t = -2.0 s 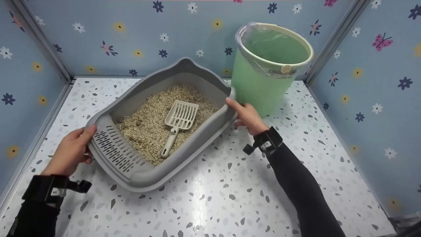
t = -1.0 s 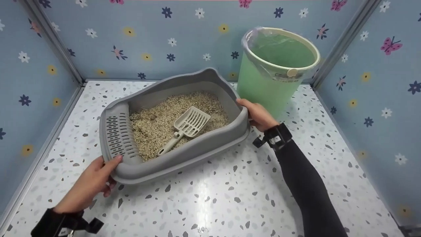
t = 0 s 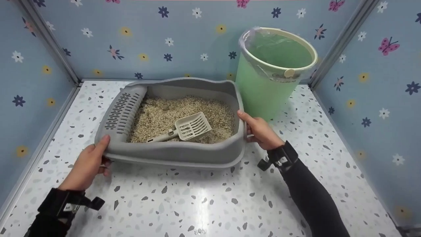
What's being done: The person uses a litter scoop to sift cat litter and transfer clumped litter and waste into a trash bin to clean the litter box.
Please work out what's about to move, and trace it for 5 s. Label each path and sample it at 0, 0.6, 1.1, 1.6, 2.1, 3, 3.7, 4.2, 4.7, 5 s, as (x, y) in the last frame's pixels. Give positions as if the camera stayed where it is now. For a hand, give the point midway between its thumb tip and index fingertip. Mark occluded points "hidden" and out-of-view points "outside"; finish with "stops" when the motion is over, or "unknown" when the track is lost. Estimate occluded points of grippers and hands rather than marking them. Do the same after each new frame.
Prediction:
gray litter box: (174, 122) (174, 124) (178, 126) (179, 126) (185, 126) stops
beige slotted litter scoop: (185, 129) (185, 129) (185, 129) (185, 129) (185, 129) (185, 129) (183, 131) (188, 135) (184, 137) (177, 133)
left hand: (106, 138) (116, 127) (122, 113) (133, 116) (133, 112) stops
right hand: (233, 118) (231, 109) (231, 120) (229, 126) (231, 124) (178, 96) (172, 123) (180, 115) (185, 119) (190, 118)

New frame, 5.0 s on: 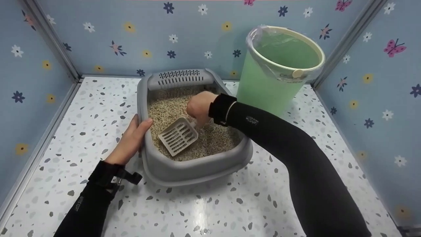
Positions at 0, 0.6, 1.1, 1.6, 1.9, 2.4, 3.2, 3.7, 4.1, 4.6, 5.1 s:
beige slotted litter scoop: (184, 133) (190, 100) (188, 91) (185, 93) (188, 93) (194, 91) (204, 97) (197, 94) (186, 93) (199, 91) (204, 98)
right hand: (195, 117) (203, 86) (198, 86) (199, 91) (199, 94) (202, 95) (211, 90) (207, 88) (196, 91) (210, 97) (211, 91)

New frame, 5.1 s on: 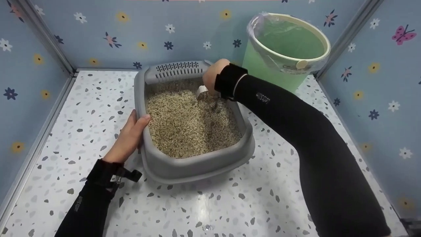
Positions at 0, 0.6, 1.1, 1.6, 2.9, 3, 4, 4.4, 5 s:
beige slotted litter scoop: (203, 92) (206, 97) (206, 107) (205, 111) (216, 95) (216, 97) (217, 100) (218, 101) (207, 108)
clumps of litter waste: hidden hidden hidden hidden hidden hidden (200, 119) (200, 119) (189, 121)
right hand: (211, 84) (209, 83) (203, 87) (202, 89) (220, 75) (219, 80) (217, 83) (219, 82) (212, 90)

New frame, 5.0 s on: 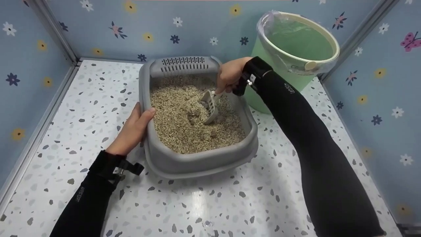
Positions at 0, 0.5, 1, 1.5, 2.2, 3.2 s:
beige slotted litter scoop: (212, 105) (199, 112) (186, 118) (182, 119) (181, 113) (205, 84)
clumps of litter waste: (193, 117) (179, 120) (170, 121) (172, 122) (179, 115) (209, 84)
right hand: (218, 86) (209, 102) (194, 111) (189, 110) (194, 107) (221, 84)

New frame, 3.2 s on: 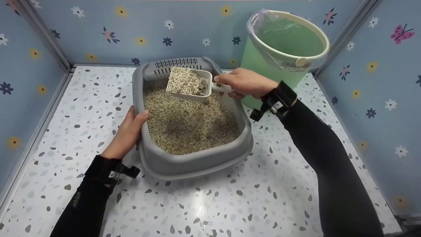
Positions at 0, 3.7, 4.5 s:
beige slotted litter scoop: (197, 84) (228, 102) (232, 104)
clumps of litter waste: (202, 85) (221, 101) (225, 104)
right hand: (213, 84) (238, 100) (243, 102)

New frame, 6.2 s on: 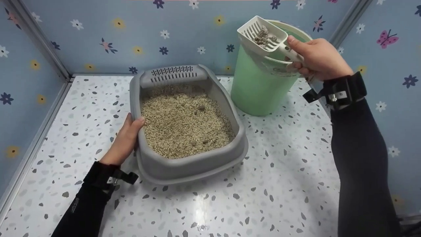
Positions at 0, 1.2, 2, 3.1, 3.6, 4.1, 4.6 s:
beige slotted litter scoop: (268, 40) (282, 35) (275, 26) (188, 87) (188, 90) (196, 91) (197, 99)
clumps of litter waste: (264, 38) (274, 44) hidden hidden hidden hidden hidden
right hand: (287, 50) (291, 49) (285, 42) (202, 85) (197, 86) (205, 84) (200, 87)

